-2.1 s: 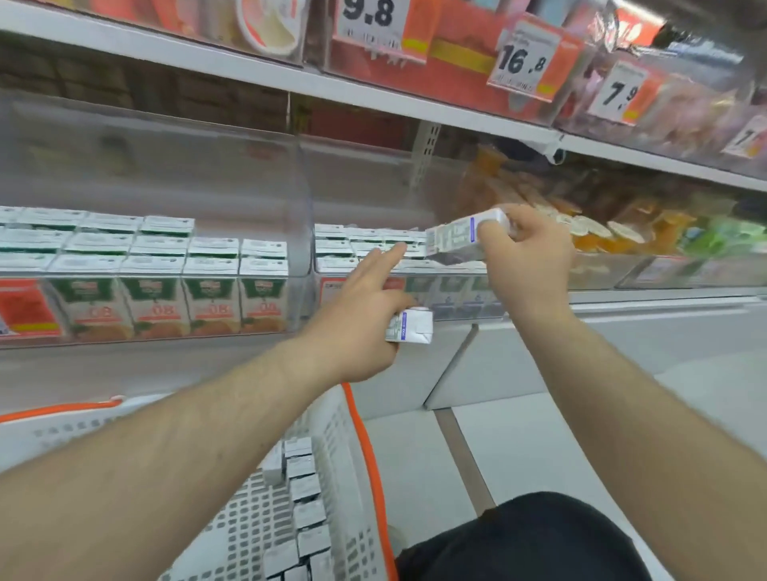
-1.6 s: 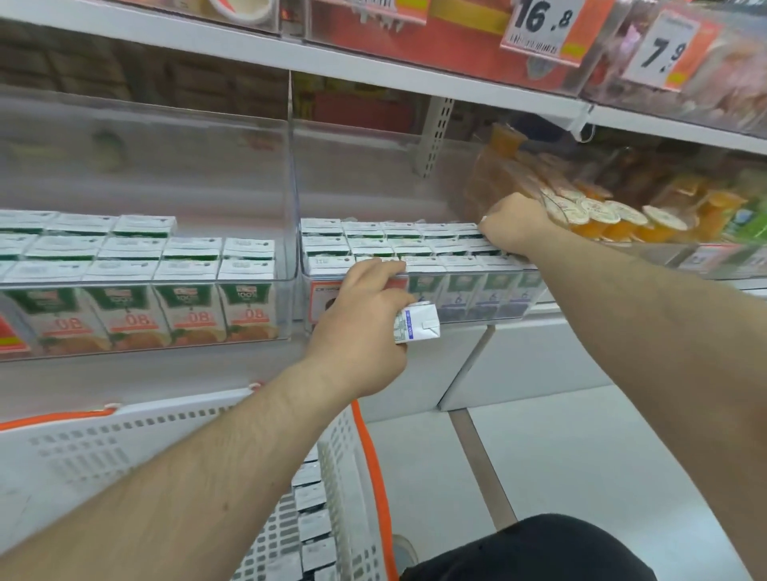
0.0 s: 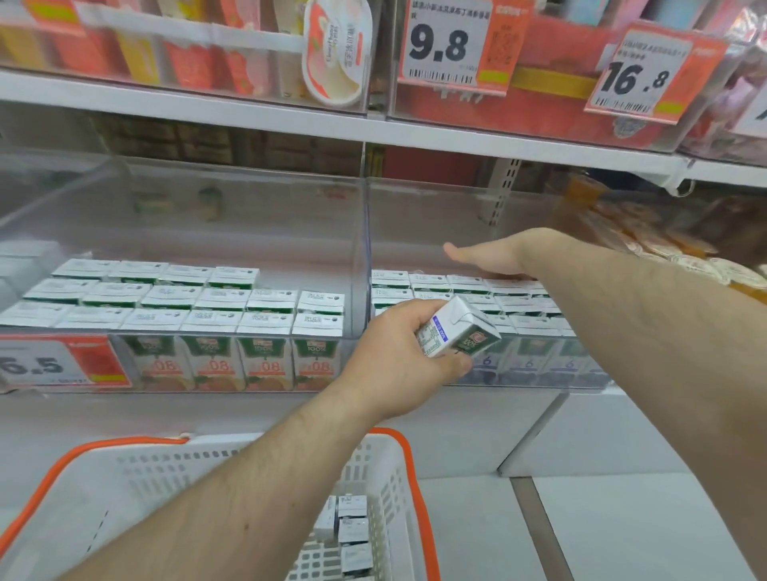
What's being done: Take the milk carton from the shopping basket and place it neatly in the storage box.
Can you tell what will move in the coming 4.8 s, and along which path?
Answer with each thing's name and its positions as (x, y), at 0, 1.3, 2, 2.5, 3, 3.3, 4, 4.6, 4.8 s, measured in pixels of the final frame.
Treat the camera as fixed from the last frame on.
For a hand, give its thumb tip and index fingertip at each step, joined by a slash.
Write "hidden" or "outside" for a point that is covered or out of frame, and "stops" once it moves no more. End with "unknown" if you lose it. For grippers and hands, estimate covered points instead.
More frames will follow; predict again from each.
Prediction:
grape drink carton: (457, 331) (396, 263) (376, 273) hidden hidden hidden hidden hidden hidden
pink peach drink carton: hidden hidden (299, 548) (335, 506) (321, 512) (293, 508) (97, 484) outside outside
pink peach drink carton: (325, 517) (325, 517) (325, 517) (325, 517) (300, 516) (286, 515) (133, 408) (101, 430) outside
left hand: (474, 357)/(471, 327) (369, 312)/(368, 289) (320, 362)/(332, 328) (270, 506)/(279, 506) (265, 526)/(274, 522) (256, 550)/(271, 506) (55, 509)/(129, 417) outside outside
right hand: (440, 244)/(467, 263) (371, 249)/(377, 271) (403, 260)/(403, 281) (326, 519)/(336, 481) (325, 528)/(316, 506) (295, 520)/(282, 490) (164, 465)/(179, 346) outside outside

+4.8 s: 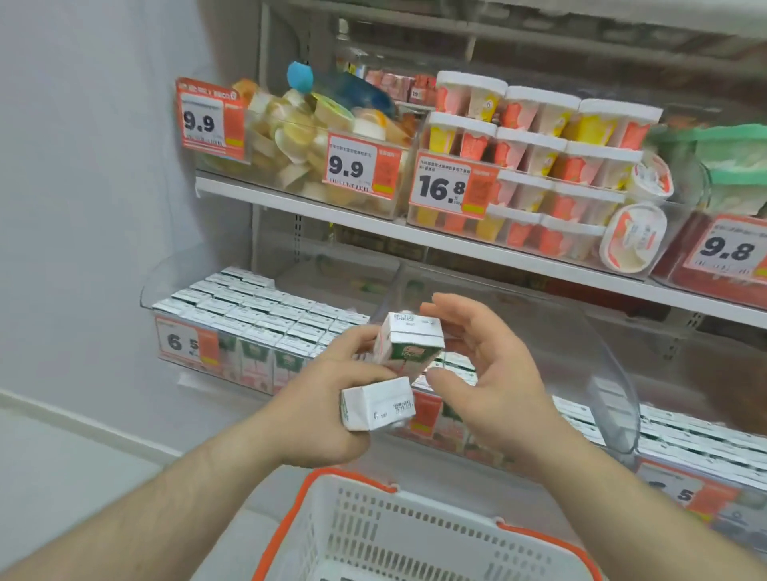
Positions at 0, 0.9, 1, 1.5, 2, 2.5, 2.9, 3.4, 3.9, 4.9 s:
pink peach drink carton: (409, 343) (284, 270) (276, 277) (270, 284) hidden hidden hidden hidden hidden hidden
pink peach drink carton: (376, 404) (227, 307) (225, 305) (225, 305) (233, 291) (314, 272) (308, 291) hidden hidden hidden
left hand: (371, 423)/(411, 395) (243, 327)/(235, 323) (243, 327)/(232, 321) (243, 330)/(232, 316) (250, 311)/(234, 283) (273, 329)/(246, 300) (272, 331)/(250, 307) (275, 334)/(254, 310) (322, 380)/(320, 363) outside/(465, 569)
right hand: (427, 370)/(433, 297) (284, 284)/(296, 265) (282, 290)/(289, 284) (275, 283)/(283, 296) (210, 282)/(226, 294) (318, 272)/(318, 253) (307, 297)/(307, 295) (294, 288)/(302, 301) (318, 282)/(316, 288) outside

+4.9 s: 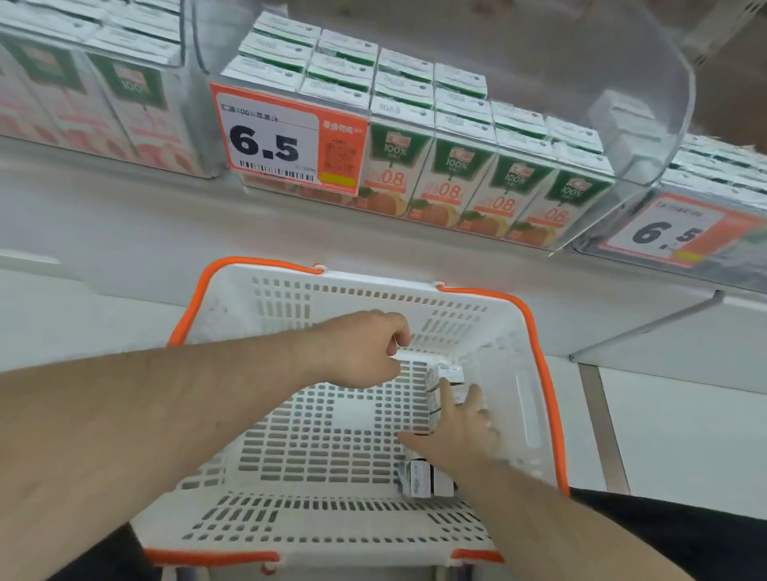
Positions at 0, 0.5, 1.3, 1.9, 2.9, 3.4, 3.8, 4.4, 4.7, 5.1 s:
grape drink carton: hidden hidden hidden hidden (417, 408) (439, 339) (448, 284) (488, 223) (582, 222) outside
orange-print drink carton: hidden hidden hidden hidden (381, 358) (308, 288) (388, 365) (433, 313) (505, 311) (705, 237)
pink peach drink carton: hidden (424, 428) (403, 386) stops
left hand: (394, 357)/(409, 340) (380, 359)/(392, 342) (346, 396)/(358, 383) (337, 414)/(349, 400) (355, 407)/(400, 327) (329, 321)/(352, 293) (372, 407)/(402, 370) (431, 353)/(467, 303) (514, 358)/(536, 306) (688, 298)/(710, 258)
right hand: (399, 433)/(446, 380) (429, 440)/(457, 417) (397, 479)/(451, 419) (415, 489)/(371, 438) (427, 419)/(361, 338) (444, 377)/(418, 206) (431, 285)/(465, 267) (522, 255)/(512, 185) (689, 219)/(634, 159) (737, 137)/(735, 148)

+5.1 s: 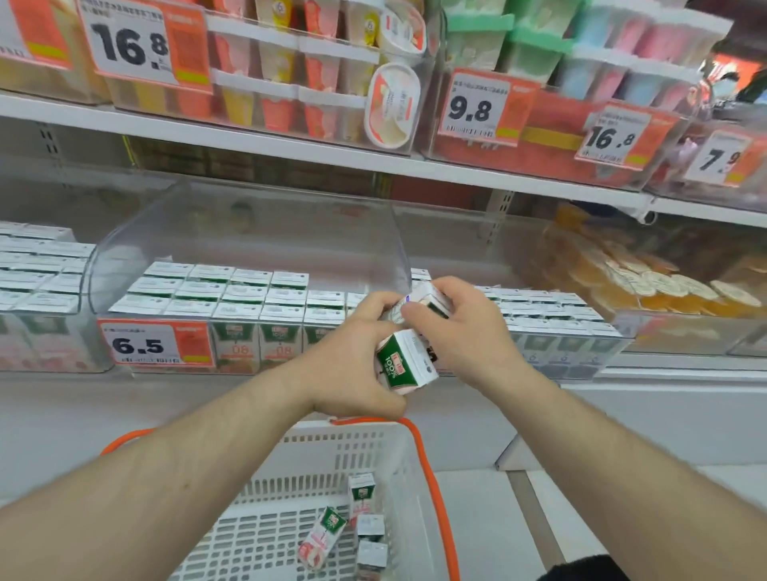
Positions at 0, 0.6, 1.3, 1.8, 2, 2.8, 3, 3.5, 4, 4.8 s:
grape drink carton: (418, 304) (449, 270) hidden hidden hidden hidden hidden hidden hidden hidden
orange-print drink carton: (404, 362) (430, 344) (423, 335) (295, 362) (236, 362) (271, 284) (328, 249) hidden hidden hidden
left hand: (400, 402)/(416, 373) (434, 380)/(426, 360) (424, 371)/(442, 307) (289, 352)/(347, 321) (220, 325)/(300, 331) (291, 329)/(249, 274) (281, 337)/(253, 280) (285, 342)/(252, 280) (290, 464)/(296, 422) (301, 558)/(316, 537)
right hand: (408, 304)/(414, 308) (436, 267)/(442, 269) (420, 244)/(433, 259) (373, 237)/(361, 262) (299, 330)/(279, 288) (267, 275)/(265, 264) (330, 238)/(332, 227) (315, 278)/(317, 282) (298, 321)/(298, 345) outside

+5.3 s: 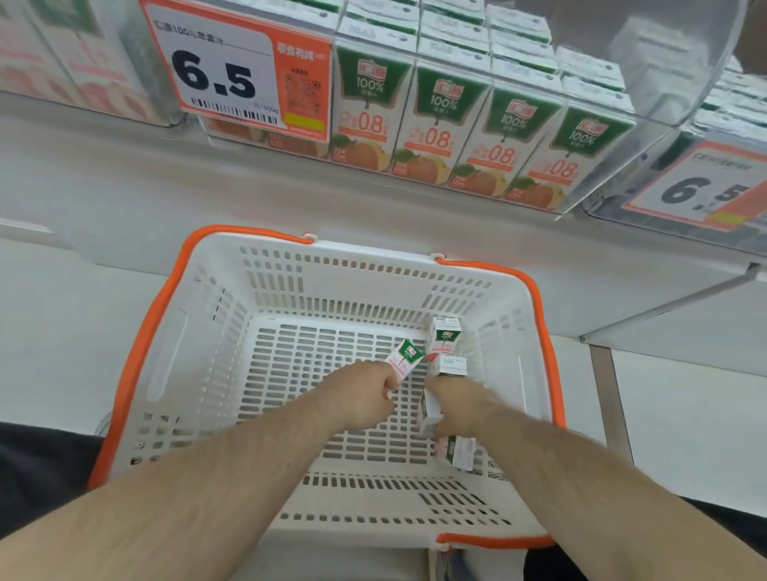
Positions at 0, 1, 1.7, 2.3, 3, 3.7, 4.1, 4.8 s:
orange-print drink carton: (430, 411) (483, 264) (452, 178) (477, 68) hidden hidden hidden hidden
pink peach drink carton: hidden (288, 217) (396, 328) (419, 238) (383, 182) outside outside outside
left hand: (386, 399)/(395, 386) (324, 291)/(374, 230) (403, 355)/(440, 295) (417, 250)/(448, 166) (368, 220)/(392, 128) (262, 6)/outside outside outside
right hand: (433, 434)/(427, 393) (490, 316)/(486, 181) (455, 223)/outside outside outside/(573, 28) unknown

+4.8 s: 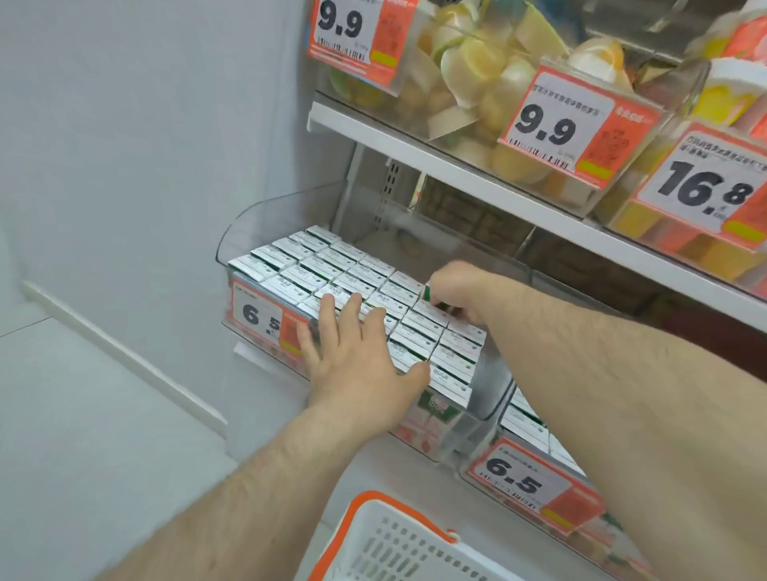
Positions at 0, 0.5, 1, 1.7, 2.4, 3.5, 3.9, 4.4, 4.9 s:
orange-print drink carton: outside outside outside outside hidden outside outside (475, 509) (478, 498)
left hand: (423, 354)/(377, 297) (444, 358)/(422, 304) outside outside outside outside outside outside/(525, 533) outside/(526, 534)
right hand: (437, 301)/(434, 295) (436, 296)/(435, 305) (611, 514)/(629, 576) outside outside outside outside outside outside

